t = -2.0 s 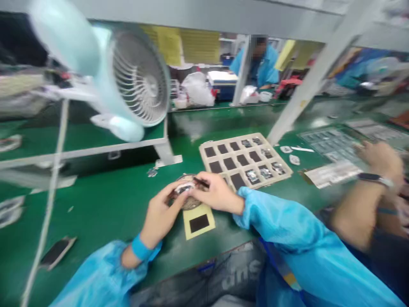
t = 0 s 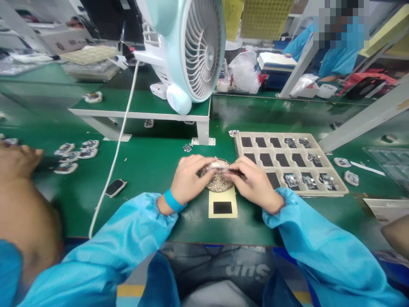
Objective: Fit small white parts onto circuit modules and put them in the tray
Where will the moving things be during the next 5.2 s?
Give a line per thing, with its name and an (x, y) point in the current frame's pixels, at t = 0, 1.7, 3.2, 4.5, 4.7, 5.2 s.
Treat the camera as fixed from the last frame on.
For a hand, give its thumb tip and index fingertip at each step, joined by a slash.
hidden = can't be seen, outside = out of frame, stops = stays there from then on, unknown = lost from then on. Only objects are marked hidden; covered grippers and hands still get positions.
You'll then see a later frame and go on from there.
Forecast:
black tweezers: (235, 171) (240, 182) (245, 172) (244, 171) (247, 166) (247, 168)
white watch housing: (219, 165) hidden (151, 130) stops
left hand: (211, 166)/(214, 160) (193, 136)/(186, 133) (221, 171)/(221, 167) (221, 172)/(221, 164) (223, 175)/(223, 165) (223, 174)/(225, 166)
right hand: (227, 175)/(225, 171) (232, 186)/(232, 186) (236, 173)/(237, 172) (238, 174)/(240, 174) (240, 170)/(242, 168) (237, 171)/(237, 171)

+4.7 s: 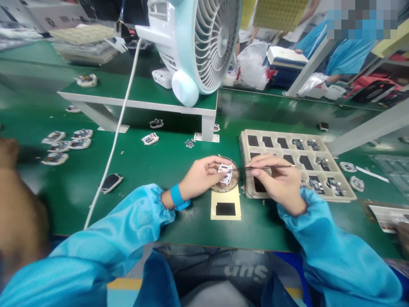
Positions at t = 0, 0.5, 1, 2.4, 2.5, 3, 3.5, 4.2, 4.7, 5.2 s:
black tweezers: (259, 168) (258, 170) (255, 171) (269, 165) (259, 172) (255, 170) (256, 168) (258, 168) (256, 168) (255, 170)
small circuit module: (297, 143) (297, 143) (297, 143) (247, 174) (237, 179) (232, 173) (231, 175) (232, 172) stops
left hand: (230, 175)/(230, 165) (231, 175)/(232, 165) (232, 175)/(232, 164) (234, 172)/(229, 169) (233, 169)/(228, 168) (230, 174)/(233, 162) (233, 184)/(237, 165) (233, 180)/(232, 161) (232, 180)/(233, 162) (238, 181)/(237, 163)
right hand: (251, 171)/(253, 169) (247, 173)/(248, 172) (247, 173)/(247, 173) (251, 169)/(252, 168) (241, 178)/(245, 176) (234, 179)/(238, 180) (238, 177)/(237, 181) (236, 176)/(241, 179) (237, 174)/(241, 180) (236, 179)/(242, 169)

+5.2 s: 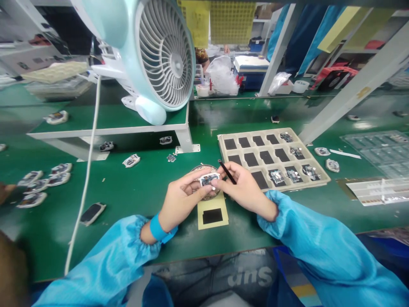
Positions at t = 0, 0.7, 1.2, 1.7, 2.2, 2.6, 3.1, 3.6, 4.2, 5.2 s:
black tweezers: (228, 173) (226, 178) (233, 171) (221, 185) (213, 176) (241, 173) (222, 185) (215, 197) (216, 196) (234, 176)
white watch housing: (209, 180) (206, 182) (203, 183) (200, 186) (178, 164) (166, 139) (157, 144) stops
white watch housing: (166, 140) (166, 140) (166, 140) (166, 140) (166, 140) (163, 144) (160, 149) (158, 153) (184, 180) (182, 186)
small circuit module: (209, 180) (207, 183) (198, 174) (191, 167) (185, 162) hidden hidden hidden hidden hidden
left hand: (213, 187)/(212, 170) (210, 186)/(211, 178) (206, 183)/(212, 176) (206, 186)/(212, 177) (183, 163)/(186, 154) (164, 139)/(160, 134) (155, 142)/(141, 142) (172, 151)/(162, 146) (208, 189)/(206, 168) (209, 178)/(206, 174)
right hand: (211, 185)/(217, 175) (210, 188)/(213, 185) (214, 180)/(215, 172) (216, 187)/(209, 183) (213, 181)/(210, 177) (235, 174)/(224, 177) (212, 194)/(213, 191) (209, 207)/(208, 201) (209, 206)/(208, 202) (222, 179)/(220, 179)

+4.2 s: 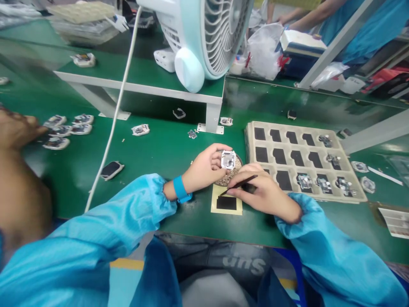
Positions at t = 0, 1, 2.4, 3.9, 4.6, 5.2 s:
black tweezers: (238, 184) (269, 169) (264, 165) (279, 157) (273, 157) (267, 157)
white watch housing: (228, 159) (228, 167) (228, 163) (223, 156) (220, 156) (227, 157)
small circuit module: (325, 141) (325, 141) (325, 141) (325, 141) (330, 127) (242, 159)
left hand: (230, 174)/(231, 153) (234, 164)/(230, 159) (232, 157)/(230, 156) (228, 156)/(224, 148) (228, 155)/(226, 150) (224, 148)/(230, 146)
right hand: (230, 193)/(229, 188) (251, 168)/(252, 168) (255, 166)/(255, 167) (288, 151)/(276, 159) (320, 131)/(326, 133) (248, 159)/(249, 163)

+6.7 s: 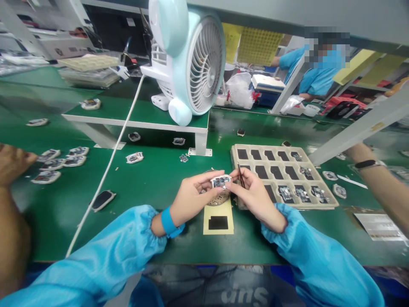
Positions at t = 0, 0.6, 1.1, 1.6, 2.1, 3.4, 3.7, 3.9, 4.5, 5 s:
black tweezers: (241, 177) (237, 181) (239, 177) (246, 182) (228, 189) (247, 162) (251, 162) (259, 159) (315, 174) (251, 172)
white watch housing: (220, 182) (222, 182) (221, 182) (222, 189) (216, 186) (176, 138) stops
white watch housing: (179, 141) (179, 141) (179, 141) (179, 141) (179, 141) hidden hidden (148, 138) (197, 160) (204, 165)
left hand: (223, 190)/(223, 173) (224, 186)/(222, 170) (222, 187)/(220, 178) (220, 191)/(226, 184) (217, 189)/(226, 184) unknown
right hand: (224, 185)/(229, 179) (222, 189)/(224, 184) (222, 189)/(222, 184) (231, 185)/(230, 183) (225, 193)/(221, 189) (251, 164)/(248, 166) (250, 164)/(250, 166) (259, 160)/(253, 160) (330, 172)/(286, 167) (244, 172)/(238, 170)

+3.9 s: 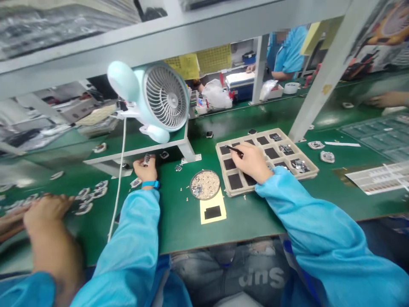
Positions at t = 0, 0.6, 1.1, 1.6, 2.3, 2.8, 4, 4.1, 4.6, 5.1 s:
black tweezers: (235, 150) (256, 150) (226, 164) (227, 162) (233, 169) (236, 156) (212, 193) (213, 192) (221, 173) (219, 174)
white watch housing: (147, 159) (185, 164) (193, 166) (189, 170) (186, 171) (191, 171) (193, 185) (192, 183) (187, 182) (188, 183)
left hand: (155, 157)/(146, 160) (184, 166)/(179, 162) (189, 164)/(187, 163) (191, 172)/(190, 166) (190, 171)/(189, 168) (194, 173)/(193, 166) (206, 186)/(207, 182) (205, 185)/(207, 181) (202, 180)/(204, 176) (203, 182)/(205, 177)
right hand: (233, 151)/(231, 152) (259, 146)/(240, 151) (218, 165)/(216, 164) (221, 165)/(218, 162) (222, 175)/(217, 172) (230, 158)/(227, 157) (208, 200)/(208, 195) (208, 200)/(208, 195) (216, 177)/(216, 175) (214, 177)/(213, 177)

